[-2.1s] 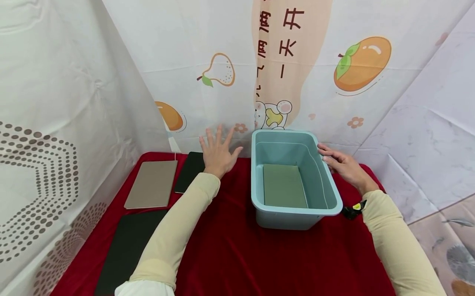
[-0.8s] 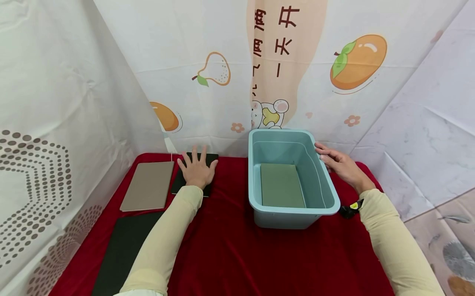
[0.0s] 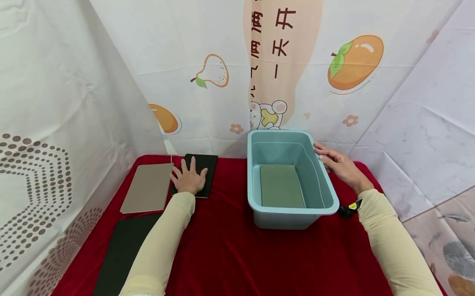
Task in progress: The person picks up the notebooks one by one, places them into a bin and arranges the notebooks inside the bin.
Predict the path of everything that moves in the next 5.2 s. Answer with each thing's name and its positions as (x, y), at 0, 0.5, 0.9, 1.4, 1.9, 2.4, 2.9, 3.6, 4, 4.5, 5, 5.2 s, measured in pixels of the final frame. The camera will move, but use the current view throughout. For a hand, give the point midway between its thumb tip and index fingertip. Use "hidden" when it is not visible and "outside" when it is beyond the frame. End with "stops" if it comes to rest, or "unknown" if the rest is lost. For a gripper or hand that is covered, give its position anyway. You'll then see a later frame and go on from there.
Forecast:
left hand: (195, 163) (193, 167) (185, 169) (183, 173) (183, 179) (183, 178) (181, 173) (181, 173) (180, 169) (180, 166) stops

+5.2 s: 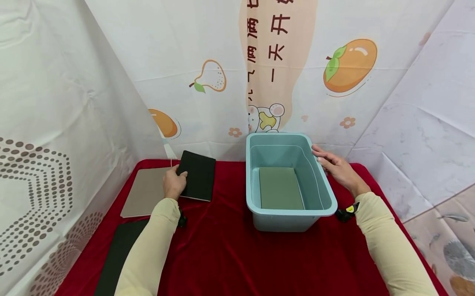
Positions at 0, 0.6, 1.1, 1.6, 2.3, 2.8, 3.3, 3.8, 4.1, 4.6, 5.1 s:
black notebook: (195, 175) (191, 174) (192, 170) (191, 167) (194, 160) (196, 154) (201, 148) (207, 145) (211, 143) (212, 139) (222, 138)
left hand: (177, 168) (173, 167) (173, 164) (173, 161) (175, 154) (176, 149) (180, 142) (185, 138) (189, 136) (189, 132) (198, 129)

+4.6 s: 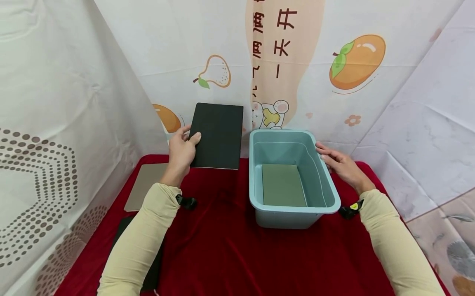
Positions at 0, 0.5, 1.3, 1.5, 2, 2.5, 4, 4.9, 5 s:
black notebook: (216, 136) (226, 134) (242, 134) (246, 134) (253, 129) (263, 126) (282, 137) (288, 147) (289, 148)
left hand: (193, 128) (202, 125) (218, 125) (222, 124) (228, 120) (238, 116) (260, 122) (266, 129) (268, 129)

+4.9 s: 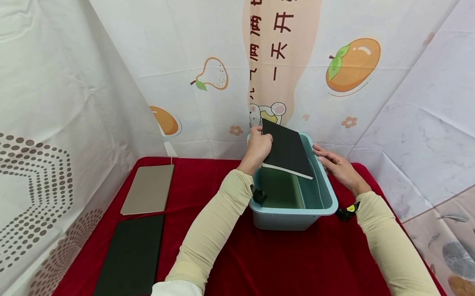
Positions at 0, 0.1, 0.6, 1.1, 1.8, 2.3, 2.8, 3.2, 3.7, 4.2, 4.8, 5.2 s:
black notebook: (286, 149) (286, 150) (287, 154) (287, 156) (288, 162) (287, 168) (285, 174) (286, 176) (287, 176) (288, 178) (286, 180) (285, 181)
left hand: (264, 131) (266, 131) (268, 133) (268, 134) (274, 139) (276, 144) (277, 149) (278, 151) (280, 153) (279, 156) (277, 160) (274, 163)

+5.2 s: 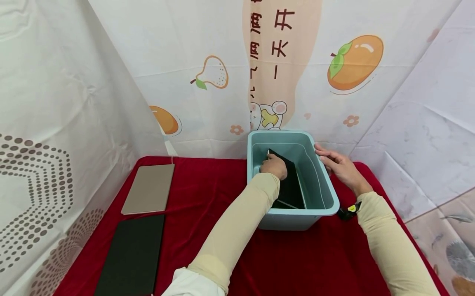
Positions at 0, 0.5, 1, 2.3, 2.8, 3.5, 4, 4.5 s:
left hand: (275, 162) (273, 163) (276, 160) (289, 140) unknown

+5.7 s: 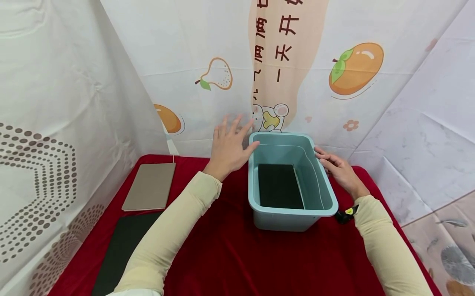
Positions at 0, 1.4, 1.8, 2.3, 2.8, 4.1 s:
left hand: (255, 130) (219, 141) (209, 142) (199, 147) (185, 157) (164, 188)

